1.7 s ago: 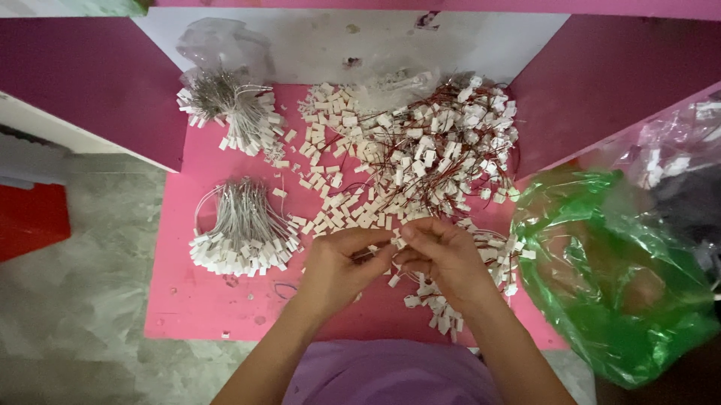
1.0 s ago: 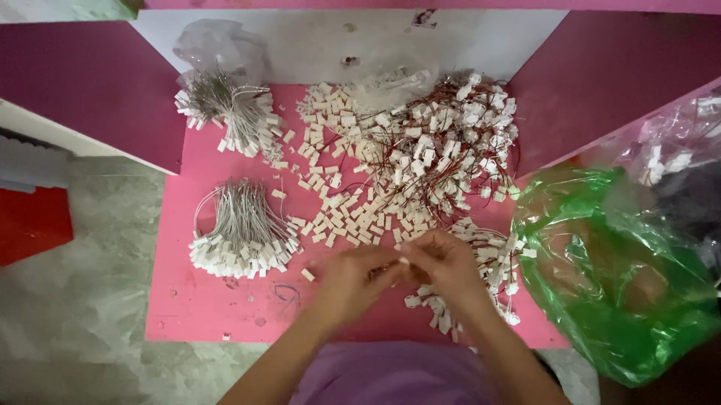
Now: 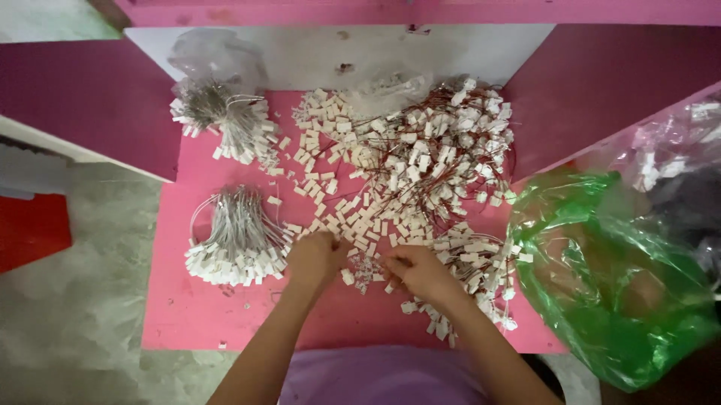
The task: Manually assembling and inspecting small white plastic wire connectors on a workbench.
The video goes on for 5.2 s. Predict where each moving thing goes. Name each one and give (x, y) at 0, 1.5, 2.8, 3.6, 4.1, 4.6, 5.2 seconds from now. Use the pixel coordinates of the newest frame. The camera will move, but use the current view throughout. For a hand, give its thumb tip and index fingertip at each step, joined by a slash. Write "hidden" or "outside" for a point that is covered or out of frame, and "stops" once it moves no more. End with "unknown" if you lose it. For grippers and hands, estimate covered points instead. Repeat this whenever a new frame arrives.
red and black wire with white socket: (389, 268) (366, 262) (381, 248) (312, 292) (301, 327) (302, 322) (310, 321)
small white connector housing: hidden hidden hidden hidden (372, 247) (374, 263) (359, 277)
left hand: (353, 242)/(338, 254) (371, 230)/(376, 226) (383, 261)/(378, 263) (320, 248)/(329, 252) (317, 286)/(320, 290) (332, 285)/(331, 293) (340, 291)/(340, 297)
right hand: (385, 261)/(379, 266) (368, 276)/(374, 262) (394, 239)/(388, 240) (385, 249)/(378, 246) (372, 258)/(373, 244) (369, 273)/(365, 260) (364, 292)/(352, 256)

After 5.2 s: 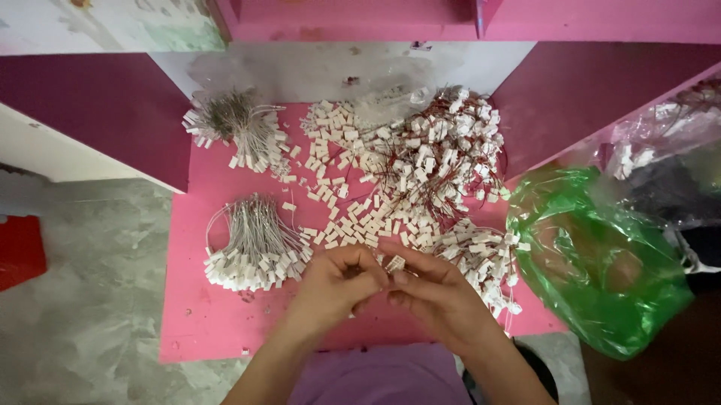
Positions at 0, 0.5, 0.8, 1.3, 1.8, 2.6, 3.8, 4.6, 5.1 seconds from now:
red and black wire with white socket: (354, 308) (379, 276) (379, 278) (395, 271) (394, 269) (372, 291) (385, 276) (371, 284) (367, 302)
left hand: (379, 279)/(379, 284) (374, 288)/(369, 289) (372, 284)/(367, 287) (389, 273)/(391, 278) (388, 270)/(382, 276) (369, 260)/(369, 255) (390, 265)/(392, 247) (296, 232)/(298, 229) (312, 240)/(300, 232)
right hand: (403, 277)/(385, 247) (419, 248)/(397, 264) (417, 251)/(397, 266) (422, 253)/(409, 254) (411, 260)/(398, 258) (400, 264)/(394, 276) (408, 248)/(406, 254) (408, 250)/(400, 254) (387, 257)/(385, 269)

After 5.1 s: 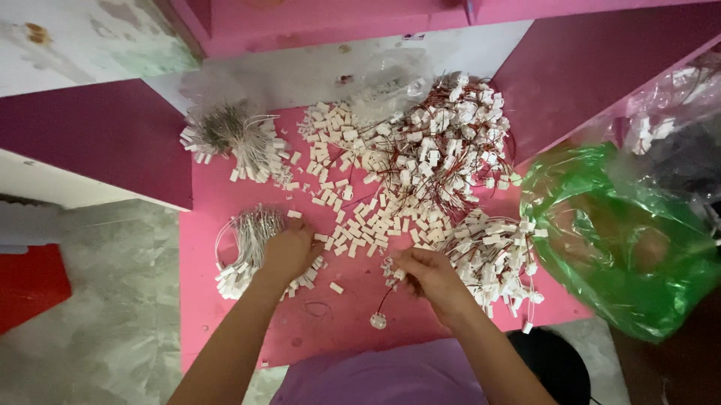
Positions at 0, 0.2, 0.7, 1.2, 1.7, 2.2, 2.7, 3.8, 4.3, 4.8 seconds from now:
red and black wire with white socket: (382, 306) (391, 305) (384, 311) (362, 317) (389, 320) (427, 350) (428, 348) (399, 311) (402, 278) (410, 272)
small white connector housing: (400, 273) (407, 273) (394, 277) (369, 279) (391, 288) (407, 295) (403, 321) (418, 259) (416, 255) (413, 254)
white wire with white plug: hidden hidden (286, 241) (344, 252) (360, 239) (363, 244) (363, 260) (338, 318) (339, 331) (401, 271)
left hand: (321, 246)/(308, 239) (318, 247)/(308, 239) (303, 227)/(306, 218) (335, 259)/(342, 258) (349, 259)/(358, 258) (367, 264)/(382, 260) (355, 218)/(361, 216) (385, 268)/(389, 275) (391, 279)/(391, 290) (403, 289)/(397, 290)
right hand: (398, 258)/(397, 270) (406, 256)/(404, 270) (390, 256)/(386, 273) (358, 268)/(357, 274) (378, 267)/(370, 271) (391, 273)/(381, 291) (374, 301)/(364, 300) (418, 232)/(408, 250) (420, 227)/(409, 245) (416, 229)/(408, 243)

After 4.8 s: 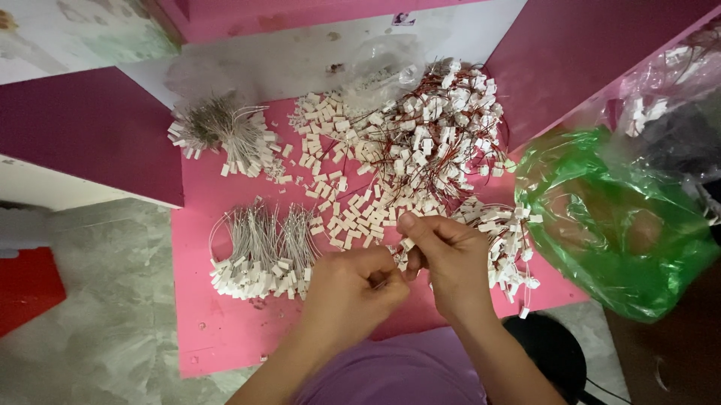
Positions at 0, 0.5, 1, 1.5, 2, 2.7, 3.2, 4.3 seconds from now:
red and black wire with white socket: (403, 262) (381, 287) (383, 281) (444, 273) (413, 298) (390, 296) (393, 274) hidden
small white connector housing: (407, 244) (390, 258) (387, 257) (455, 251) (428, 273) (403, 275) (406, 261) (413, 267)
white wire with white plug: (394, 261) (331, 326) (333, 323) (424, 261) (393, 292) (375, 289) (383, 277) (380, 310)
left hand: (397, 279)/(391, 280) (382, 267)/(380, 277) (383, 265)/(381, 277) (375, 267)/(372, 264) (382, 280)/(379, 257) (383, 259)/(388, 249) (397, 255)/(402, 245) (408, 275)/(413, 257)
right hand: (409, 219)/(401, 233) (393, 240)/(384, 237) (391, 245)/(382, 239) (458, 233)/(451, 250) (429, 260)/(427, 273) (404, 263)/(397, 271) (412, 251)/(403, 260) (420, 256)/(416, 262)

